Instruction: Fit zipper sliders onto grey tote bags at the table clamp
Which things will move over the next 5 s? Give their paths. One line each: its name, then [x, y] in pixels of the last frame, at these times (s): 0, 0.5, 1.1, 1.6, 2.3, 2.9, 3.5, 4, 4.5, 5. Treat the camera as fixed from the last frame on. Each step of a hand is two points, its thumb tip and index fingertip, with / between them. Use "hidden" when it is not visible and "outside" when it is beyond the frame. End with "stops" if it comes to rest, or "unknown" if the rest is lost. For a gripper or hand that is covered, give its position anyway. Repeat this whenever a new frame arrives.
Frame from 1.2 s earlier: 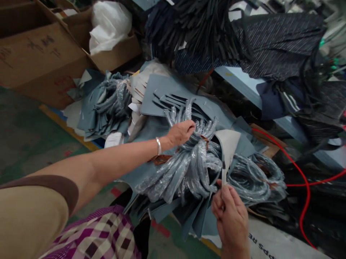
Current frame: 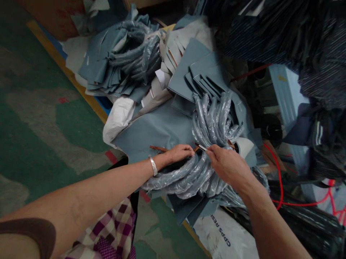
small metal thread snips: [203, 148] [192, 147] [196, 145] [203, 147] [205, 148] [205, 149] [208, 149] [212, 147] [209, 158] [207, 157]
brown tie strip: [161, 150] [170, 156] [171, 151] [172, 152] [172, 153] [171, 155] [192, 154] [171, 156] stops
left hand: [193, 155]/[193, 157] [188, 153]/[187, 158] [184, 146]/[183, 154] [185, 146]/[184, 154] [185, 149]/[183, 156] [183, 150]/[181, 158] [184, 148]/[185, 153] [194, 155]/[194, 156] [192, 155]/[192, 156] [193, 155]/[191, 157]
right hand: [209, 152]/[207, 154] [198, 149]/[197, 149] [203, 145]/[199, 145] [210, 151]/[206, 145] [210, 150]/[206, 148] [209, 151]/[206, 148] [214, 152]/[212, 150] [218, 152]/[219, 155] [214, 164]/[219, 165] [210, 162]/[216, 161]

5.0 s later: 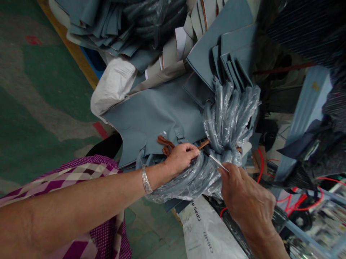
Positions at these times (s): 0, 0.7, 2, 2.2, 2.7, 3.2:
small metal thread snips: [216, 161] [208, 154] [236, 146] [212, 164] [206, 157] [236, 139]
brown tie strip: [168, 146] [168, 146] [167, 147] [166, 145] [166, 146] [160, 144]
left hand: [198, 153]/[197, 155] [198, 152]/[196, 156] [196, 155]/[192, 156] [194, 153]/[192, 156] [195, 154]/[193, 157] [180, 156]/[176, 159]
right hand: [220, 168]/[225, 167] [215, 164]/[220, 162] [240, 158]/[244, 154] [223, 174]/[227, 172] [214, 167]/[220, 166] [241, 154]/[245, 151]

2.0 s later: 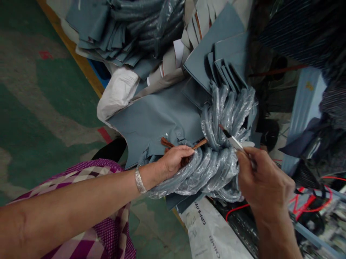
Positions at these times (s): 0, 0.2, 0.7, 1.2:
small metal thread snips: [234, 142] [212, 160] [206, 154] [233, 136]
brown tie strip: [170, 145] [168, 144] [169, 144] [163, 143]
left hand: [197, 152]/[193, 154] [195, 151]/[193, 153] [196, 151]/[194, 154] [182, 153]/[178, 157]
right hand: [237, 153]/[241, 149] [222, 169]/[226, 167] [214, 163]/[219, 162] [237, 148]/[242, 146]

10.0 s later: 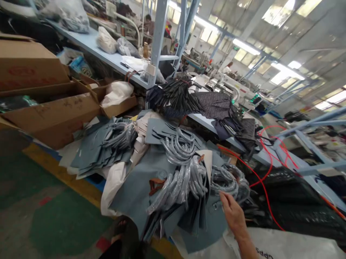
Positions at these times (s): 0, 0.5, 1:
right hand: [222, 195]/[219, 195] [186, 140]/[187, 139] [181, 136]/[185, 141]

